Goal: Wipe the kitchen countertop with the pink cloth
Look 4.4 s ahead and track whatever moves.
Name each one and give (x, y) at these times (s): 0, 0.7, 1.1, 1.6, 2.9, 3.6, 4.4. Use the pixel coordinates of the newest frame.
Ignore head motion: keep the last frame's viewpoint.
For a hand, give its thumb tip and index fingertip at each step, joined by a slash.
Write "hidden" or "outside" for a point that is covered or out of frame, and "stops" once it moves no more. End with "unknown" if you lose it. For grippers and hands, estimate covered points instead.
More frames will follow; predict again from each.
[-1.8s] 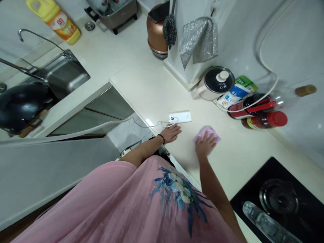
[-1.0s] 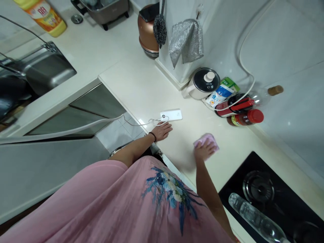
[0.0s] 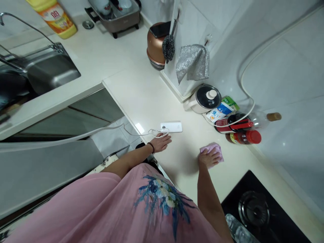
pink cloth: (212, 153) (186, 115) (208, 138) (214, 184) (196, 164) (211, 167) (175, 164)
right hand: (207, 149)/(215, 149) (182, 119)/(184, 113) (203, 140)/(208, 135) (209, 180)/(217, 180) (188, 162)/(196, 158) (203, 164)/(210, 161) (228, 227)/outside

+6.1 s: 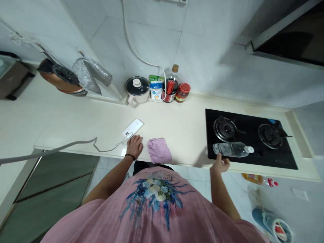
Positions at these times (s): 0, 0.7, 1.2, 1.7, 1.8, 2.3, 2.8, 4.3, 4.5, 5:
pink cloth: (159, 150) (198, 128) (160, 124) (179, 112) (164, 111) (175, 112) (197, 113) (161, 143) (160, 143) (153, 114)
right hand: (217, 152)/(224, 152) (188, 128)/(192, 122) (156, 129)/(156, 122) (168, 113)/(171, 107) (158, 115)/(161, 109) (171, 117)/(171, 112) (192, 115)/(196, 112) (157, 151)/(155, 142) (156, 152)/(153, 143) (149, 119)/(149, 112)

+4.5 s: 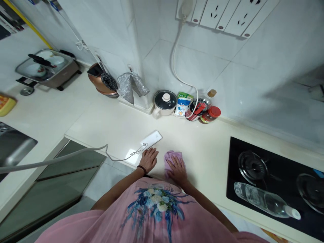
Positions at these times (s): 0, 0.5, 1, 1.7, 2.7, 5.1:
pink cloth: (174, 163) (173, 129) (175, 142) (207, 162) (192, 163) (128, 138)
left hand: (155, 159)/(158, 153) (156, 159)/(158, 152) (156, 159)/(158, 152) (155, 159)/(158, 152) (155, 159)/(158, 153) (135, 141)/(129, 134)
right hand: (169, 171)/(167, 161) (167, 134)/(170, 126) (169, 149)/(170, 140) (200, 162)/(208, 158) (187, 167)/(192, 159) unknown

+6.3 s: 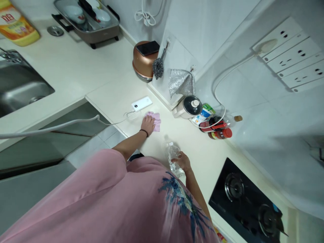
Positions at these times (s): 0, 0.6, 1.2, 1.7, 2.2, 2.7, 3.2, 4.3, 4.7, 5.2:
pink cloth: (153, 122) (162, 130) (157, 111) (182, 141) (154, 113) (142, 131) (165, 124) (183, 139) (153, 118) (173, 155)
clear plastic water bottle: (175, 157) (188, 156) (193, 163) stops
left hand: (154, 125)/(154, 119) (164, 138)/(167, 132) (168, 123)/(167, 118) (180, 148)/(185, 142) (158, 118)/(158, 112) (146, 137)/(144, 127) (167, 129)/(167, 121) (183, 148)/(186, 140) (157, 123)/(155, 114) (171, 160)/(176, 151)
right hand: (173, 161)/(176, 153) (184, 159)/(193, 153) (189, 163)/(201, 162) stops

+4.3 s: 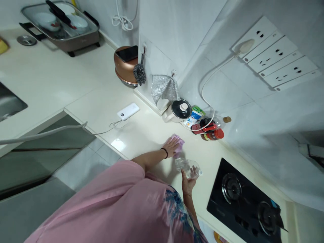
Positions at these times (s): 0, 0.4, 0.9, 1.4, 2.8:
pink cloth: (176, 144) (142, 125) (166, 162) (118, 135) (115, 130)
clear plastic water bottle: (188, 168) (189, 167) (189, 167) (189, 167) (162, 164)
left hand: (176, 153)/(179, 144) (147, 130)/(144, 120) (165, 167)/(169, 158) (124, 140)/(119, 131) (120, 133)/(116, 126)
right hand: (184, 170)/(196, 167) (183, 170)/(195, 167) (183, 169)/(195, 167) (183, 169)/(195, 167) (163, 172)/(166, 158)

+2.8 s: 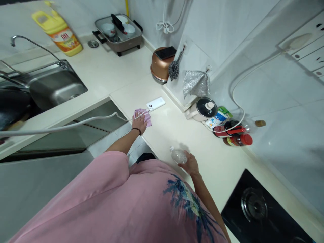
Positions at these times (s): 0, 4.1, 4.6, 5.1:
pink cloth: (143, 118) (188, 168) (154, 133) (175, 152)
clear plastic water bottle: (179, 157) (219, 179) stops
left hand: (147, 122)/(144, 115) (184, 177)/(192, 171) (154, 141)/(157, 130) (174, 160)/(179, 149)
right hand: (180, 164)/(184, 152) (196, 187)/(203, 191) (194, 185)/(201, 190) (194, 186)/(200, 189)

